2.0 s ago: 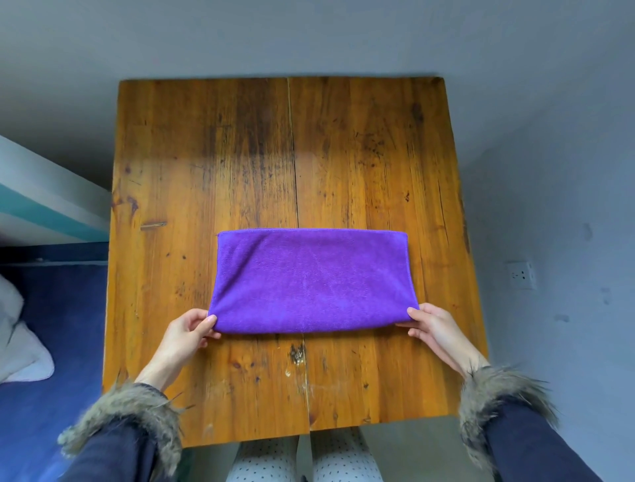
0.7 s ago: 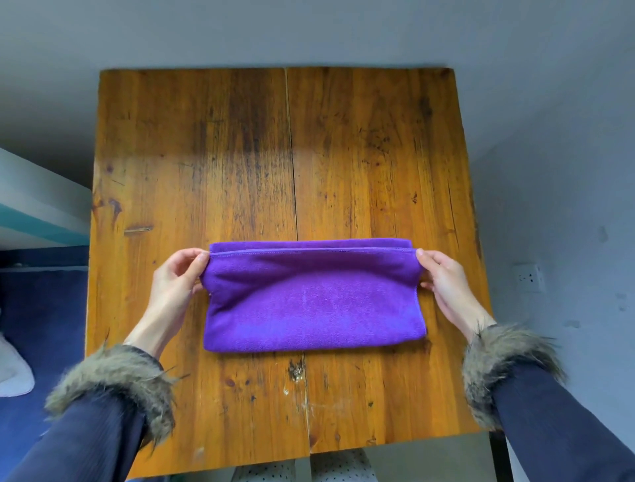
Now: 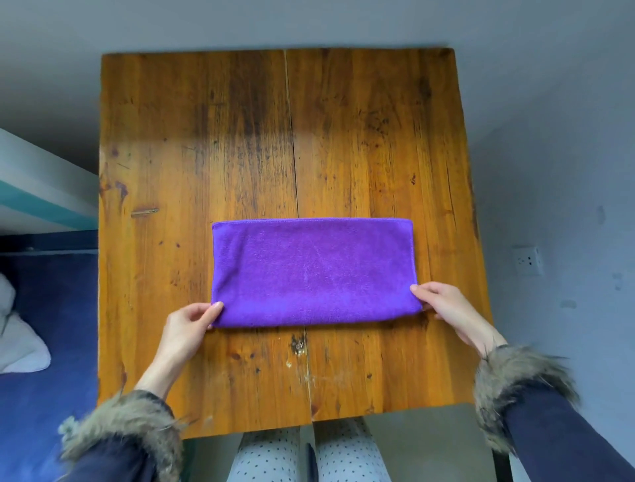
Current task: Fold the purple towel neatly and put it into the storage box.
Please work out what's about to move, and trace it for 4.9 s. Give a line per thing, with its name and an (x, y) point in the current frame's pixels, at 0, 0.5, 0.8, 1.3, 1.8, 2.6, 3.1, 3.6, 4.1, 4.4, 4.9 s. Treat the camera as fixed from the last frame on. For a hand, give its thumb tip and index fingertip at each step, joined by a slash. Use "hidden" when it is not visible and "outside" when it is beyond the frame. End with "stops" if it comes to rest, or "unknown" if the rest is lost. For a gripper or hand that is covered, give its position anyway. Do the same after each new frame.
purple towel: (315, 271) (315, 274) (315, 274) (315, 274) (322, 273) (326, 277) (370, 268) stops
left hand: (222, 303)/(224, 312) (211, 303)/(202, 289) (274, 267)/(266, 236) (218, 259)/(218, 236) (223, 267)/(215, 269) (244, 260)/(239, 249) (406, 258)/(397, 242) (399, 255)/(403, 248) (372, 280)/(374, 250) (362, 260)/(359, 227) (353, 256)/(341, 223)
right hand: (411, 287)/(406, 296) (418, 287)/(424, 283) (348, 265)/(361, 235) (335, 265)/(349, 235) (299, 276)/(305, 248) (311, 279)/(315, 249) (432, 293)/(421, 287) (414, 290)/(410, 291) (402, 276)/(402, 254) (376, 255)/(383, 225) (401, 252)/(402, 230)

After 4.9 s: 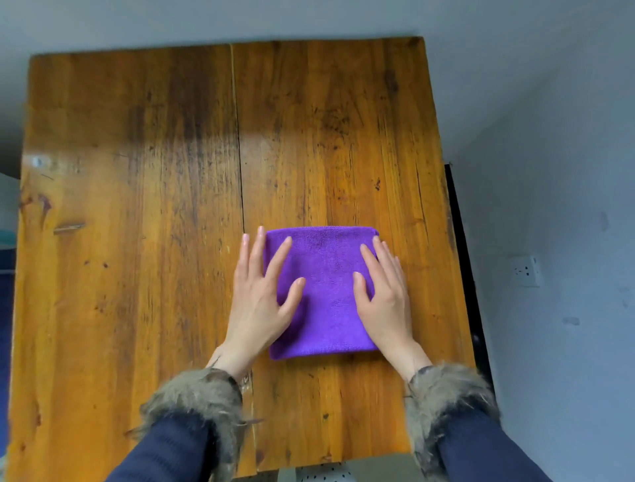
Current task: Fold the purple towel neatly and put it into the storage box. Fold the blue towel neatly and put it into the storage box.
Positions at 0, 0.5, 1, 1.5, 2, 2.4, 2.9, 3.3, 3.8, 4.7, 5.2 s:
purple towel: (324, 290) (324, 291) (261, 351) outside hidden outside outside outside outside stops
left hand: (300, 277)/(288, 237) (282, 289)/(270, 280) (209, 361)/(212, 348) outside unknown
right hand: (358, 271)/(362, 244) (365, 274)/(367, 289) (306, 306)/(306, 311) outside unknown

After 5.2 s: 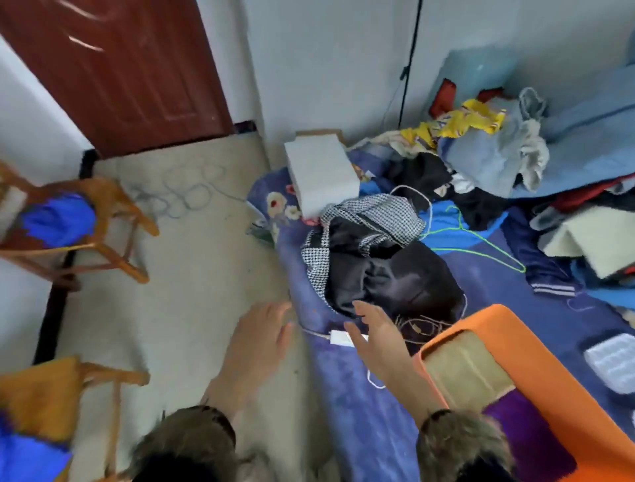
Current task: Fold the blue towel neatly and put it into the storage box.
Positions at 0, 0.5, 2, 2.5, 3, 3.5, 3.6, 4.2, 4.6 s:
blue towel: (25, 455) (25, 455) (25, 455) outside outside outside outside hidden hidden
left hand: (288, 326)/(289, 312) outside outside outside outside unknown
right hand: (347, 321)/(353, 305) (34, 293)/(65, 269) outside outside outside outside outside unknown

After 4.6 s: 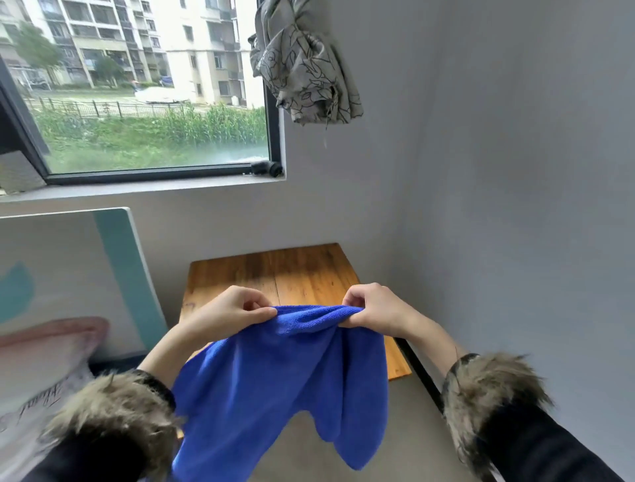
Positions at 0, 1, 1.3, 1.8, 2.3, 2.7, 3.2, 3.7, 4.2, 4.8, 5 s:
blue towel: (288, 376) (289, 278) (292, 282) (287, 295) (282, 303) (283, 311) (288, 310) (289, 310) (283, 305) (266, 310) (265, 310)
left hand: (277, 309)/(272, 321) (253, 225)/(256, 225) (243, 250)/(241, 252) (248, 256)/(248, 258) (244, 275)/(248, 268) (219, 317)/(219, 309) (250, 309)/(249, 314) (241, 309)/(240, 311) (234, 309)/(235, 310) (212, 317)/(210, 314) (222, 329)/(217, 321)
right hand: (335, 320)/(343, 314) (325, 255)/(327, 263) (326, 247)/(336, 256) (317, 252)/(320, 257) (302, 261)/(305, 259) (275, 307)/(278, 298) (282, 309)/(285, 303) (263, 314)/(266, 305) (260, 318)/(268, 308) (254, 312)/(263, 303) (250, 323)/(257, 311)

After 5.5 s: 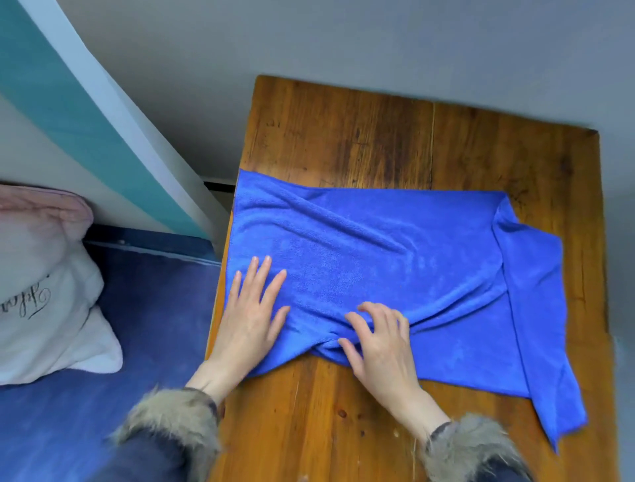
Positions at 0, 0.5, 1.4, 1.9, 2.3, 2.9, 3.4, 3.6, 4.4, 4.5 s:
blue towel: (392, 283) (390, 284) (395, 293) (399, 294) (434, 301) (455, 305) (454, 296) (467, 301) (408, 293) (406, 292)
left hand: (287, 307)/(280, 273) (281, 362)/(280, 320) (360, 359)/(345, 308) (492, 357)/(482, 306) (493, 358)/(482, 305) (586, 293)/(588, 252) (562, 265)/(564, 262) (554, 256)/(572, 268) (522, 385)/(523, 394) (520, 385)/(518, 394)
right hand: (342, 336)/(351, 314) (344, 374)/(347, 373) (443, 364)/(457, 329) (556, 322)/(560, 320) (616, 295)/(618, 292) (593, 342)/(578, 330) (625, 380)/(615, 371) (632, 376)/(628, 375) (512, 258)/(501, 232) (504, 240)/(498, 212)

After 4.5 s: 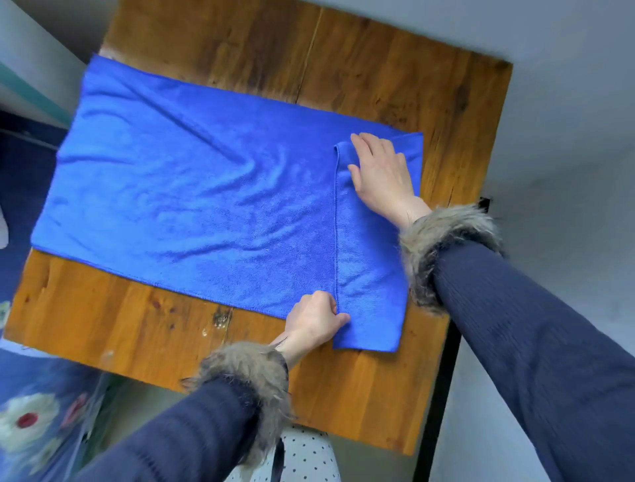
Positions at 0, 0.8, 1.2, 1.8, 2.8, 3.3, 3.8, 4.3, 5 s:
blue towel: (240, 201) (231, 200) (200, 190) (124, 182) (160, 192) (169, 194) (157, 193) (60, 139) (120, 179)
left hand: (344, 314)/(330, 319) (322, 297)/(317, 306) (255, 251)/(255, 254) outside (54, 219)/(47, 221) (65, 220)/(55, 218) (17, 210)/(8, 211) outside unknown
right hand: (354, 164)/(357, 134) (355, 144)/(353, 134) (304, 70)/(306, 77) outside (102, 57)/(108, 67) (118, 50)/(116, 54) (125, 29)/(130, 35) outside unknown

